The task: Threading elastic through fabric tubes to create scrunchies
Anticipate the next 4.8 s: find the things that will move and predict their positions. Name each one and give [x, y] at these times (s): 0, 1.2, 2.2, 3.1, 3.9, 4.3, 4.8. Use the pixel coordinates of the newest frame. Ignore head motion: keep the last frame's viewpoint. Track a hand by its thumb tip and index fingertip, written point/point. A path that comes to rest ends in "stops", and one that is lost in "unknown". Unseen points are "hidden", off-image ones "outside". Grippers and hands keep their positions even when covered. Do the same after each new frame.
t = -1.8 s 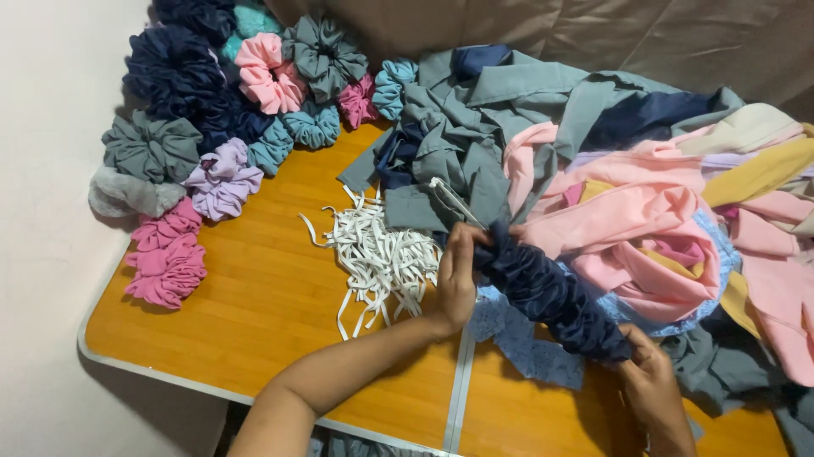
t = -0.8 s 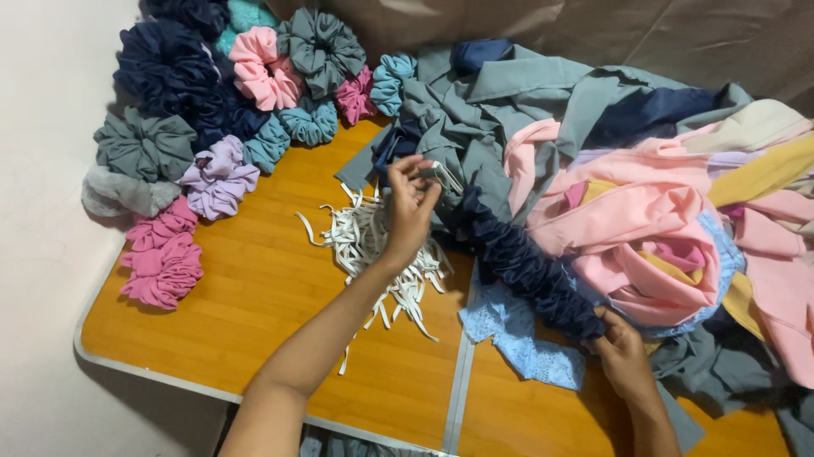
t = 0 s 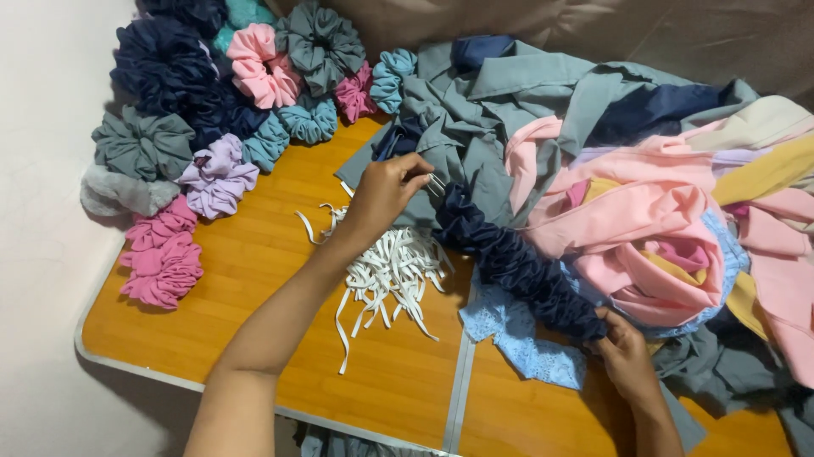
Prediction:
navy satin fabric tube: [515, 263] [515, 262] [516, 267] [519, 266] [523, 274] [505, 281] [498, 291]
white elastic strip: [434, 183] [429, 166] [438, 189] [445, 194] [435, 224] [394, 209] [400, 244]
left hand: [432, 181]/[433, 171] [416, 151]/[415, 150] [433, 187]/[428, 182] [452, 209]/[438, 194] [445, 223]/[445, 219] [398, 205]/[397, 200] [411, 235]/[409, 231]
right hand: [588, 329]/[591, 321] [588, 335]/[581, 324] [584, 331]/[580, 316] [584, 334]/[577, 313] [587, 337]/[585, 314] [587, 339]/[581, 330] [570, 348]/[563, 338]

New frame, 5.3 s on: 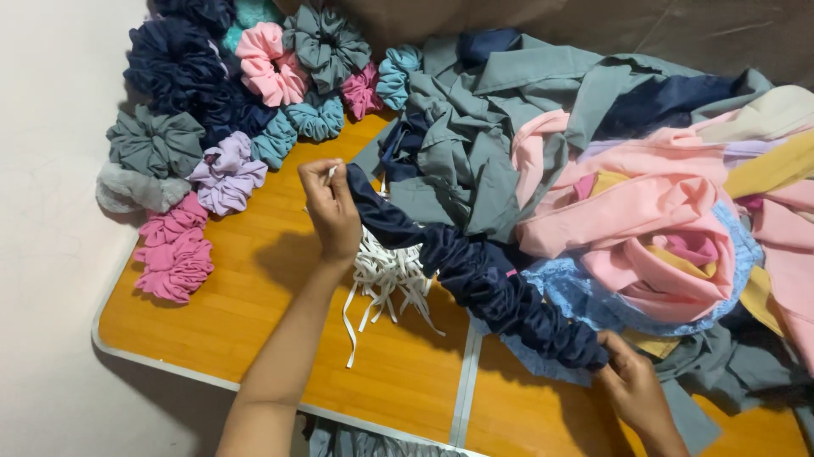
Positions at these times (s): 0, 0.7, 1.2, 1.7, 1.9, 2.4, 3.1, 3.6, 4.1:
navy satin fabric tube: [477, 277] [516, 285] [509, 298] [489, 283] [519, 306] [513, 305] [513, 321] [506, 301] [518, 329]
white elastic strip: [331, 173] [395, 206] [427, 240] [345, 209] hidden hidden hidden hidden [435, 312]
left hand: [338, 169]/[336, 164] [407, 206]/[413, 204] [435, 238]/[439, 239] [361, 207]/[363, 200] [446, 288]/[439, 291] [440, 272]/[438, 273] [454, 304]/[456, 312] [396, 269]/[393, 275] [427, 309]/[440, 310]
right hand: [596, 361]/[587, 349] [608, 360]/[610, 359] [578, 357]/[561, 333] [598, 354]/[598, 351] [594, 345]/[591, 339] [594, 355]/[579, 314] [587, 355]/[570, 309] [596, 337]/[592, 335] [606, 348]/[586, 339]

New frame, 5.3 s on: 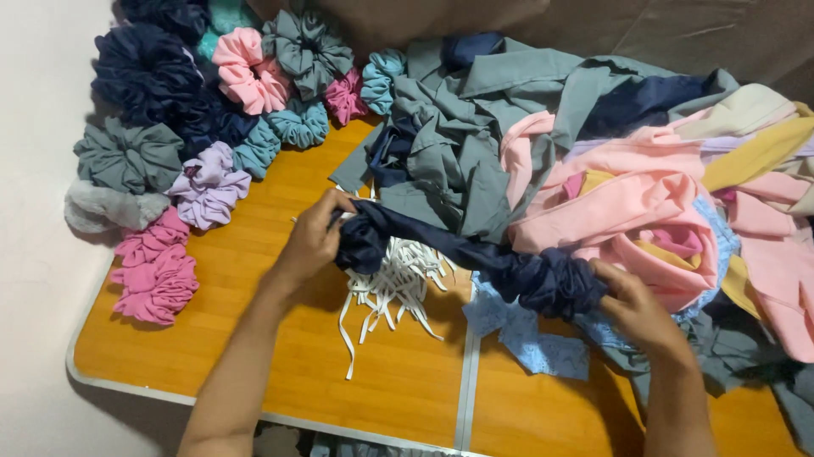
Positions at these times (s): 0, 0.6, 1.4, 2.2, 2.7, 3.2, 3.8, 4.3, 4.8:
navy satin fabric tube: [477, 258] [491, 294] [490, 281] [474, 276] [482, 312] [482, 315] [486, 322] [479, 296] [476, 311]
white elastic strip: hidden hidden [427, 297] [432, 306] [435, 311] [430, 336] [408, 311] [392, 293] hidden
left hand: [340, 221]/[353, 212] [455, 294]/[463, 294] [427, 293]/[431, 294] [353, 269]/[380, 259] [431, 307]/[440, 311] [436, 327]/[437, 330] [452, 325]/[463, 323] [374, 286]/[391, 288] [443, 308]/[447, 306]
right hand: [592, 310]/[569, 271] [535, 303]/[517, 286] [543, 298]/[535, 283] [590, 304]/[570, 264] [528, 313]/[519, 301] [530, 319]/[522, 311] [543, 326]/[512, 297] [572, 321]/[553, 288] [539, 314]/[527, 296]

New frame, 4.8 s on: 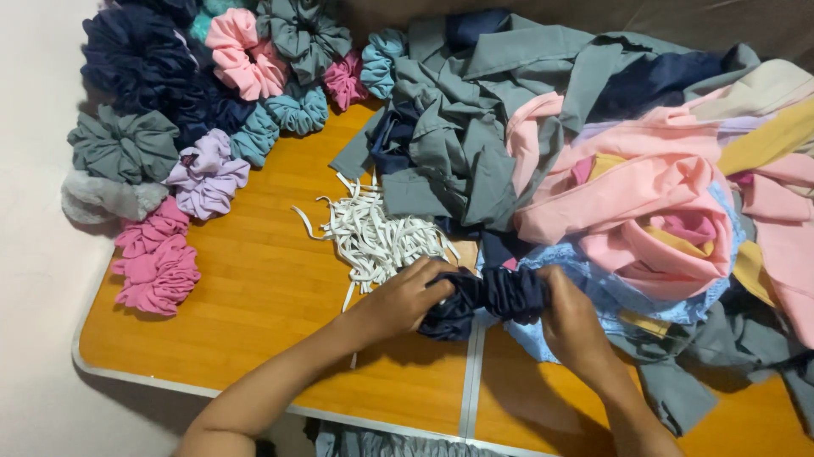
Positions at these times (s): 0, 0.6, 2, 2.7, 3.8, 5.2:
navy satin fabric tube: [481, 298] [480, 297] [484, 302] [487, 327] [481, 305] [482, 286]
white elastic strip: hidden hidden hidden hidden [439, 278] [456, 292]
left hand: [447, 296]/[451, 294] [463, 302]/[464, 296] [472, 297]/[477, 296] [453, 296]/[469, 294] [448, 275]/[448, 273] [458, 282]/[469, 285]
right hand: [545, 301]/[533, 283] [528, 308]/[516, 284] [520, 311]/[509, 287] [517, 309]/[503, 279] [517, 295]/[515, 286] [516, 291]/[506, 272]

